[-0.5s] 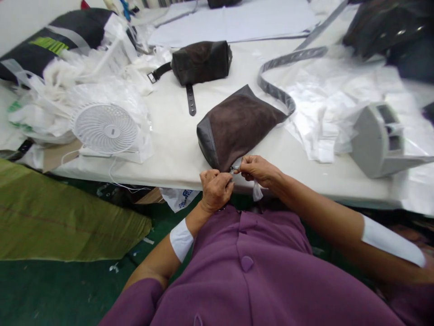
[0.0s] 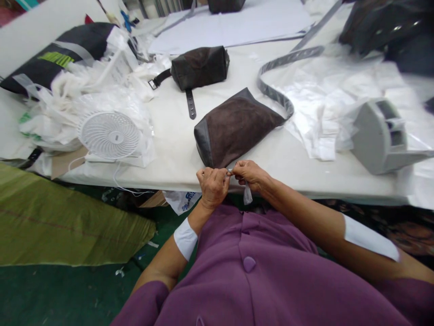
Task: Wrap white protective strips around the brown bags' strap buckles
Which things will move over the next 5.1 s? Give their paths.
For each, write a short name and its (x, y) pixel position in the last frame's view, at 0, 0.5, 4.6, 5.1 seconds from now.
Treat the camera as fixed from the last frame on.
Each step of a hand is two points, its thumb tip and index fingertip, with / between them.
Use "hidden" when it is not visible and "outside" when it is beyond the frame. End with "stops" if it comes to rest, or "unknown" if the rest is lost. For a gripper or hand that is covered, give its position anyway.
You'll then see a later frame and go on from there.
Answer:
brown suede bag with dark leather corners: (236, 128) (236, 127) (181, 112) (358, 37)
right hand: (230, 174)/(238, 170) (228, 173)/(234, 171) (352, 55)/(360, 55) (433, 52)/outside

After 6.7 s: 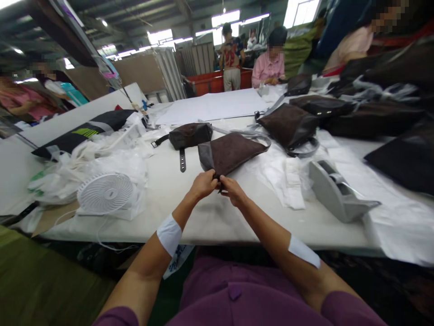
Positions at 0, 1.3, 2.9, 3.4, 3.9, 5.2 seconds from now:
brown suede bag with dark leather corners: (231, 153) (219, 168) stops
bunch of white protective strips: (288, 181) (288, 181) (300, 163) (284, 164) (286, 172) (286, 172)
left hand: (215, 181)/(215, 181) (271, 196)/(276, 191) (281, 186)/(285, 178) (280, 202)/(285, 198) (268, 207)/(270, 200) unknown
right hand: (222, 177)/(218, 184) (290, 209)/(294, 199) (299, 148)/(299, 142) (286, 166)/(279, 159) (280, 203)/(274, 193) (259, 209)/(258, 199)

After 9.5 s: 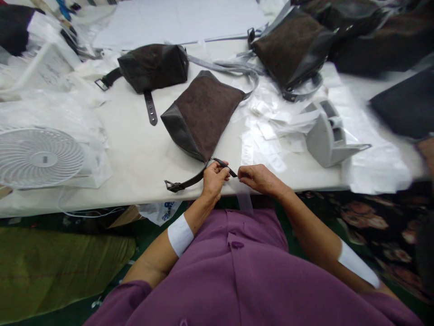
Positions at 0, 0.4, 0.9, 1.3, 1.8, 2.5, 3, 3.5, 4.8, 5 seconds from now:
brown suede bag with dark leather corners: (201, 115) (200, 115) (199, 114) (198, 113) (196, 109) (200, 108) (196, 102) (196, 104) stops
translucent white protective strip: (244, 195) (239, 193) (238, 191) (237, 186) (225, 188) (221, 169) (222, 173) (220, 170) (216, 173) (217, 173)
left hand: (230, 169)/(228, 165) (229, 171)/(227, 165) (225, 172)/(223, 168) (218, 174)/(213, 170) (212, 169)/(207, 167) (209, 160)/(207, 160) (208, 160)/(204, 164) (210, 160)/(207, 164) (209, 164)/(205, 167) (210, 164)/(205, 168)
right hand: (241, 179)/(240, 180) (237, 178)/(236, 178) (230, 172)/(228, 175) (221, 167)/(220, 170) (219, 166)/(217, 169) (208, 152)/(207, 151) (209, 162)/(215, 165) (212, 161)/(216, 165) (208, 162)/(212, 164) (209, 159)/(210, 162)

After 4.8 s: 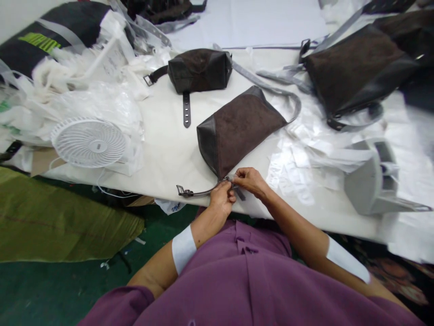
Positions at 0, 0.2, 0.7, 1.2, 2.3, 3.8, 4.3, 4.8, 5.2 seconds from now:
translucent white protective strip: (239, 192) (239, 192) (233, 179) (235, 179) (235, 181) (236, 188) (239, 190) (244, 194) (230, 207)
right hand: (234, 179)/(236, 181) (235, 176)/(234, 179) (234, 170)/(235, 173) (232, 169)/(235, 173) (237, 175)/(232, 174) (233, 181)/(233, 173) (233, 180)/(234, 173) (255, 207)/(253, 198) (237, 179)/(236, 182)

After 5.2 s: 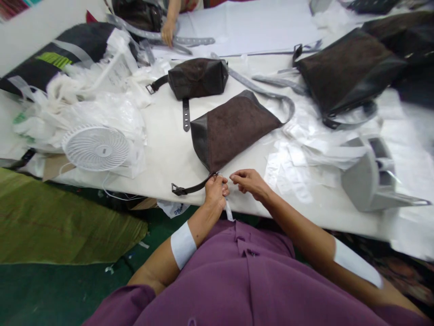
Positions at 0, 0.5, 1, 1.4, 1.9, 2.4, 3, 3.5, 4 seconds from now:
brown suede bag with dark leather corners: (232, 129) (230, 132) (227, 135) stops
translucent white protective strip: (228, 206) (222, 208) (219, 206) (224, 211) stops
right hand: (233, 178)/(233, 181) (218, 176)/(219, 176) (218, 175)/(220, 175) (247, 178)/(244, 173) (413, 178)/(418, 178) (402, 178)/(409, 184) (409, 178)/(421, 185) outside (426, 217)/(432, 222)

